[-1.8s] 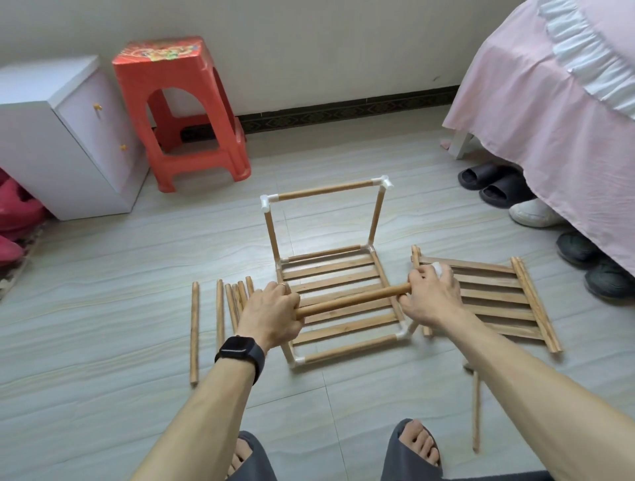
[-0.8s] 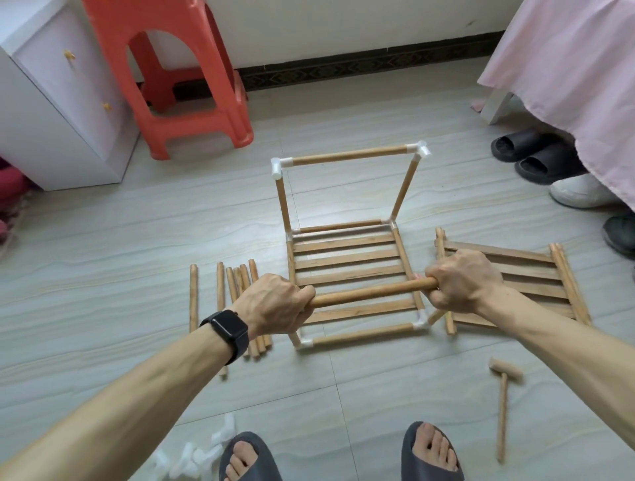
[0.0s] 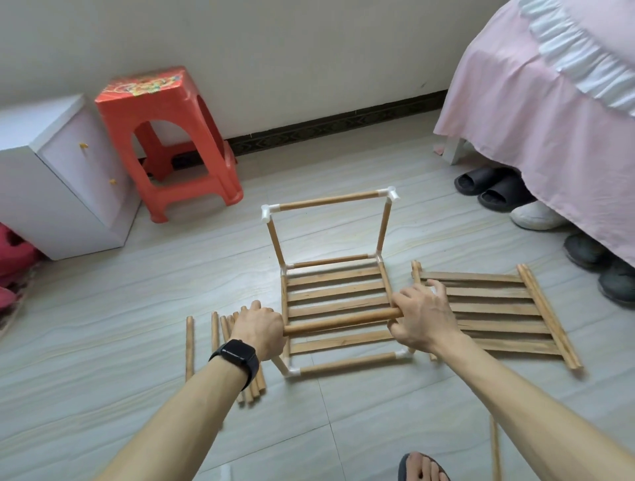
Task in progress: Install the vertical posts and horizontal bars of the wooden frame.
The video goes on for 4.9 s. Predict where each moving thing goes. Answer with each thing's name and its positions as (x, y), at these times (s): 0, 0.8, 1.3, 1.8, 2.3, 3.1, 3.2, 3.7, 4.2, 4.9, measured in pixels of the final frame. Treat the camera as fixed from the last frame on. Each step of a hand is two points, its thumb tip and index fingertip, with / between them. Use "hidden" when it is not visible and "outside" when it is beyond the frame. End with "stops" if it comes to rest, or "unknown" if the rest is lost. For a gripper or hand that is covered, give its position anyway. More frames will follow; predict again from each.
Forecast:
wooden rack frame with white connectors: (335, 288) (340, 281) (342, 280) (343, 322) stops
slatted wooden shelf panel: (491, 310) (491, 310) (515, 312) (548, 253) (288, 168) (317, 231) (329, 230) (346, 240) (336, 259) (336, 257)
left hand: (281, 325)/(271, 337) (385, 316)/(371, 324) (379, 312)/(372, 322) (434, 322)/(411, 311) (273, 222)/(250, 216) (223, 277)/(212, 255) (238, 276)/(229, 253) (266, 305)/(267, 310) (250, 295)/(256, 312) (259, 299)/(265, 301)
right hand: (395, 321)/(397, 316) (422, 339)/(438, 340) (463, 340)/(470, 343) (534, 285)/(546, 300) (286, 279)/(303, 258) (423, 263)/(427, 276) (422, 256)/(432, 279) (430, 260)/(429, 290) (421, 285)/(417, 305) (428, 275)/(410, 282)

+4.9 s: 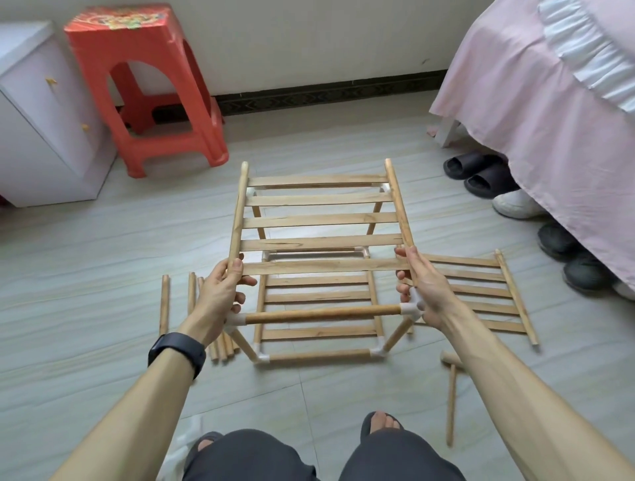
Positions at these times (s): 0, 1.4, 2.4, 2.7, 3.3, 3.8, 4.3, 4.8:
wooden rack frame with white connectors: (317, 283) (317, 283) (320, 276) (323, 274) (324, 271) (327, 270) (326, 278) (342, 274)
slatted wooden shelf panel: (320, 222) (320, 230) (320, 234) (320, 234) (316, 235) (317, 236) (316, 243) (333, 241)
left hand: (239, 256)/(245, 259) (241, 267)/(247, 271) (245, 269)/(247, 277) (234, 259)/(251, 269) (228, 280)/(240, 295) (223, 287)/(237, 302) (219, 274)/(236, 305) (281, 289)/(289, 331)
right hand: (409, 245)/(392, 251) (414, 255)/(399, 270) (368, 307)/(365, 281) (329, 318)/(346, 271) (268, 280)/(289, 277) (267, 281)/(287, 278) (270, 293)/(282, 283) (304, 327)/(323, 346)

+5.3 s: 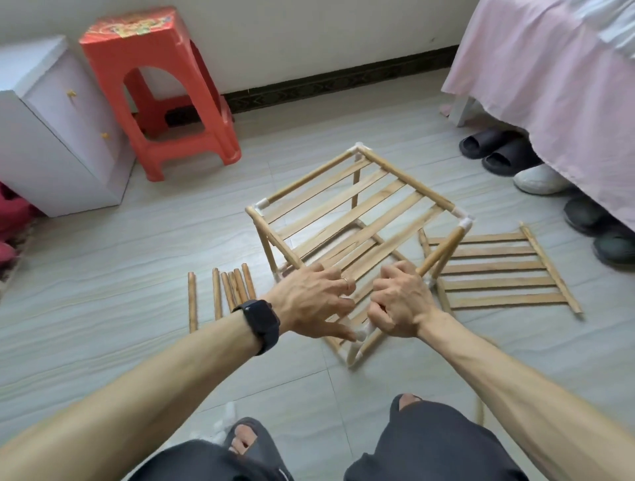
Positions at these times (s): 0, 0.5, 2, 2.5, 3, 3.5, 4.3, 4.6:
wooden rack frame with white connectors: (352, 250) (352, 245) (322, 264) (314, 265) (317, 263) (329, 258) (340, 260) (336, 256)
slatted wooden shelf panel: (352, 223) (356, 213) (318, 243) (312, 245) (311, 242) (329, 232) (339, 224) (329, 224)
left hand: (360, 334)/(345, 307) (408, 314)/(378, 293) (410, 303)/(386, 310) (403, 298)/(382, 307) (322, 306)/(327, 278) (343, 286)/(345, 282) (368, 277)/(354, 268) (327, 288)/(321, 264)
right hand: (372, 299)/(385, 307) (400, 282)/(409, 289) (399, 269)/(398, 279) (397, 268)/(399, 276) (395, 264)/(396, 277) (413, 269)/(415, 278) (423, 265)/(415, 273) (417, 257)/(407, 271)

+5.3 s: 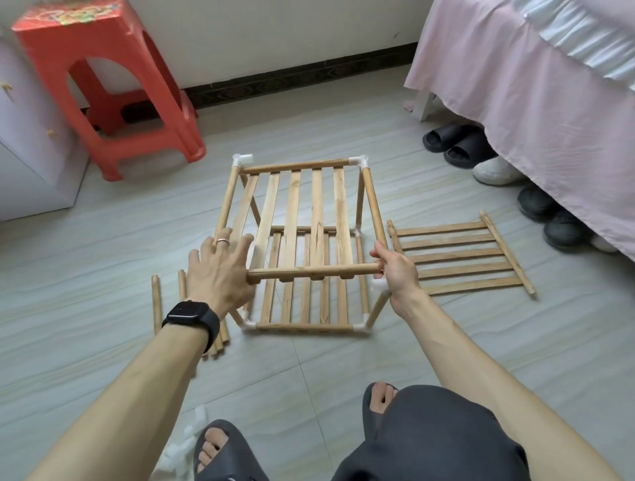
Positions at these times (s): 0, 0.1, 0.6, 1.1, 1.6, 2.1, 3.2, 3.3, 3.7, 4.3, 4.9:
wooden rack frame with white connectors: (301, 248) (301, 247) (305, 243) (310, 239) (305, 241) (298, 239) (305, 238) (306, 237) (306, 235) (303, 235) (300, 248)
left hand: (248, 275)/(248, 240) (284, 285)/(290, 235) (356, 292)/(353, 249) (333, 269)/(318, 246) (230, 237)/(233, 263) (230, 237)/(236, 268) (364, 275)/(350, 256) (359, 277)/(346, 266) (350, 276)/(339, 273) (358, 272)/(344, 270) (245, 247)/(217, 243)
right hand: (375, 242)/(370, 254) (378, 242)/(375, 252) (385, 298)/(389, 282) (372, 246)/(370, 271) (365, 244)/(370, 266) (354, 241)/(341, 249) (390, 266)/(364, 274) (388, 263)/(364, 278) (386, 251)/(378, 276) (395, 255)/(388, 267) (381, 228)/(385, 231)

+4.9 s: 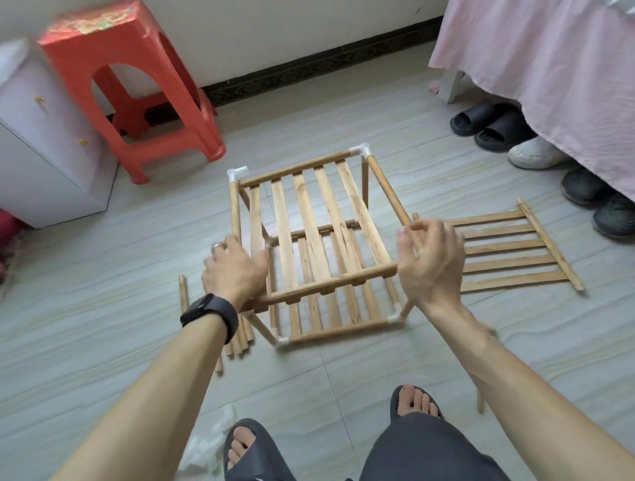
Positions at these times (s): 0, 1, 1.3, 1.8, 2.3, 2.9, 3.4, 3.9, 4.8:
wooden rack frame with white connectors: (319, 250) (317, 256) (319, 255) (325, 250) (309, 249) (296, 258) (322, 259) (328, 264) (328, 238)
slatted wooden shelf panel: (312, 228) (308, 222) (308, 222) (313, 218) (303, 219) (288, 231) (307, 226) (315, 232) (329, 202)
left hand: (264, 249)/(236, 245) (209, 276)/(242, 284) (338, 253)/(322, 235) (413, 280)/(379, 278) (400, 286)/(381, 284) (385, 288)/(366, 290) (324, 295)/(301, 264) (280, 288)/(246, 283) (243, 230)/(235, 241)
right hand: (405, 227)/(410, 229) (287, 298)/(297, 279) (383, 266)/(395, 238) (421, 241)/(415, 271) (411, 247)/(393, 270) (397, 253)/(381, 269) (437, 234)/(425, 253) (340, 283)/(345, 290) (413, 239)/(395, 259)

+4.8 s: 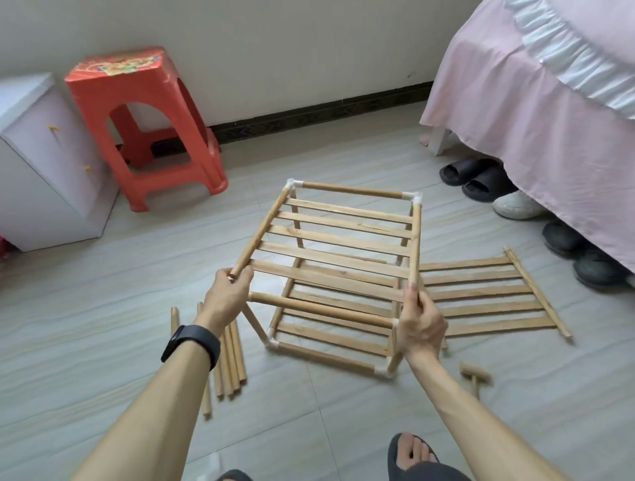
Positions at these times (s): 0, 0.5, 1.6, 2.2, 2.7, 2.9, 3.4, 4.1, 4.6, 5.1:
wooden rack frame with white connectors: (332, 278) (344, 282) (345, 292) (345, 293) (346, 286) (347, 287) (346, 287) (367, 284) (367, 283) (362, 285)
slatted wooden shelf panel: (335, 243) (345, 249) (345, 258) (343, 257) (347, 251) (346, 252) (347, 255) (362, 256) (361, 257) (356, 259)
left hand: (250, 266)/(239, 277) (250, 281)/(262, 306) (250, 307)/(265, 318) (252, 302)/(275, 313) (257, 299)/(281, 309) (258, 301)/(281, 315) (258, 304)/(270, 319) (310, 299)/(316, 342) (321, 310)/(307, 297) (312, 303)/(307, 307)
right hand: (416, 283)/(398, 302) (428, 275)/(419, 290) (433, 276)/(426, 292) (433, 275)/(425, 290) (442, 281)/(434, 286) (439, 281)/(433, 286) (443, 287)/(431, 288) (335, 332)/(350, 354) (308, 378)/(336, 317) (311, 360)/(321, 320)

